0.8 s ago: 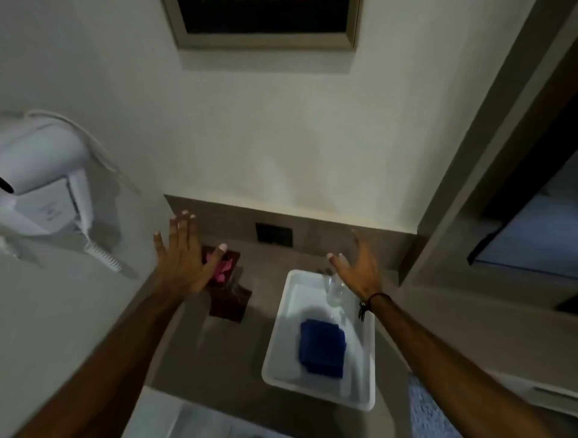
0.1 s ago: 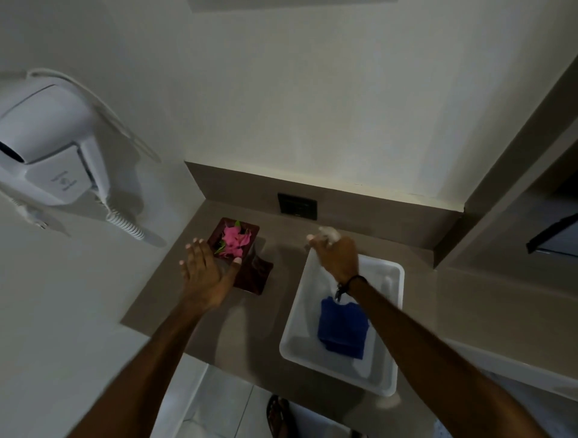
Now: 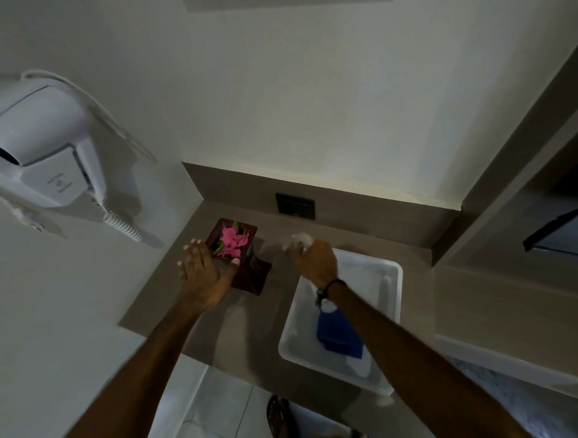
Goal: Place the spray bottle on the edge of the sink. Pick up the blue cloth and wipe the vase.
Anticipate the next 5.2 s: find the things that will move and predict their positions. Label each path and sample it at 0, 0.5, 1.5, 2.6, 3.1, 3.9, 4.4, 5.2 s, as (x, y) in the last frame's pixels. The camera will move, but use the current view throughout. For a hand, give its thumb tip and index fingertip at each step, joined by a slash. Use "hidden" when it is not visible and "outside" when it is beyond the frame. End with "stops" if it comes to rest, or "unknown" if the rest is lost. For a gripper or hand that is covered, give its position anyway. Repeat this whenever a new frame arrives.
clear spray bottle: (305, 260) (323, 256) (358, 258) stops
blue cloth: (339, 332) (339, 332) (337, 327) (261, 256) (250, 257) (254, 283) (252, 256) (263, 264)
right hand: (285, 245)/(294, 253) (308, 230)/(309, 240) (329, 328)/(351, 318) (258, 282)/(256, 268) (252, 274)/(248, 260) (257, 294)/(258, 292) (256, 259)/(252, 251) (271, 274)/(268, 269)

